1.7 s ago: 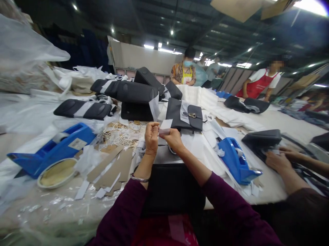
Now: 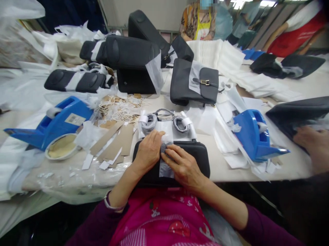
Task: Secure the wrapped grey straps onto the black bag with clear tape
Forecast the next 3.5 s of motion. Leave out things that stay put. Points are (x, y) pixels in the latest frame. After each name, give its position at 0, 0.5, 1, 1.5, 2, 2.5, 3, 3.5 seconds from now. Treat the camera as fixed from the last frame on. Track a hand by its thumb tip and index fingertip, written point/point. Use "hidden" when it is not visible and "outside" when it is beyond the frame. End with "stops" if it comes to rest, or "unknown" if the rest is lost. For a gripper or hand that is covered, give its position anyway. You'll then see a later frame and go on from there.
black bag with wrapped grey straps: (172, 161) (172, 159) (170, 159) (169, 148) stops
translucent wrapping strip: (167, 154) (167, 159) (169, 166) (168, 151) stops
short whitish strip: (174, 191) (174, 191) (174, 191) (174, 191) (174, 191) (174, 191) (177, 199) (174, 193)
left hand: (160, 142)/(165, 134) (159, 143)/(167, 140) (169, 158)/(174, 146) (168, 145)/(172, 135) (167, 145)/(172, 135) (167, 148)/(172, 136) (168, 155)/(174, 143) (170, 159)/(174, 145)
right hand: (170, 162)/(161, 156) (172, 173)/(162, 165) (185, 172)/(183, 159) (186, 147)/(188, 135) (185, 145)/(186, 135) (192, 167)/(186, 155) (181, 207)/(170, 202) (175, 244)/(168, 219)

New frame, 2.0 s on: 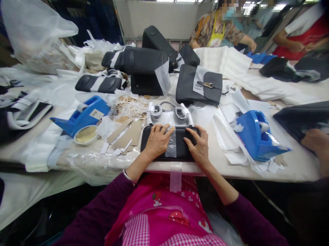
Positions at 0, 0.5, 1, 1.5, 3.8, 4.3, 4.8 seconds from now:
short whitish strip: (176, 180) (176, 180) (177, 187) (173, 180) hidden hidden hidden
piece of clear tape: hidden hidden hidden hidden hidden (281, 153) (266, 149)
left hand: (170, 138)/(175, 129) (170, 140)/(175, 130) (171, 146)/(176, 136) (173, 150)/(177, 137) unknown
right hand: (186, 138)/(188, 129) (191, 156)/(186, 144) (179, 186)/(170, 181) (172, 211)/(168, 194) (285, 134)/(282, 132) (285, 156)/(281, 160) (259, 153)/(259, 159)

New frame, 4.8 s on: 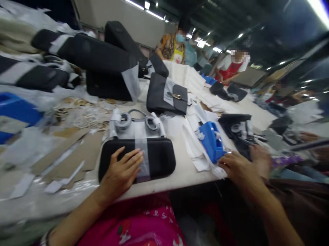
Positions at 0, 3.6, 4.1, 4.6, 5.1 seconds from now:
translucent wrapping strip: (142, 156) (141, 155) (140, 163) stops
piece of clear tape: (221, 159) (223, 156) (138, 149) (137, 150) (136, 153)
right hand: (217, 163)/(217, 167) (222, 158)/(220, 163) (137, 145)/(142, 148) (134, 144)/(136, 146) (130, 145)/(132, 149)

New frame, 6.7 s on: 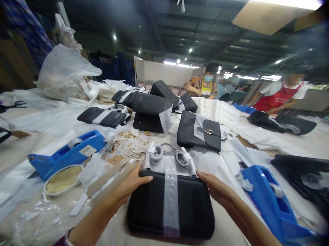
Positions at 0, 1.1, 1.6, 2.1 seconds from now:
black bag with wrapped grey straps: (171, 202) hidden (141, 175) (115, 203)
translucent wrapping strip: (171, 200) hidden (138, 168) (94, 196)
piece of clear tape: (171, 181) hidden (139, 153) (95, 175)

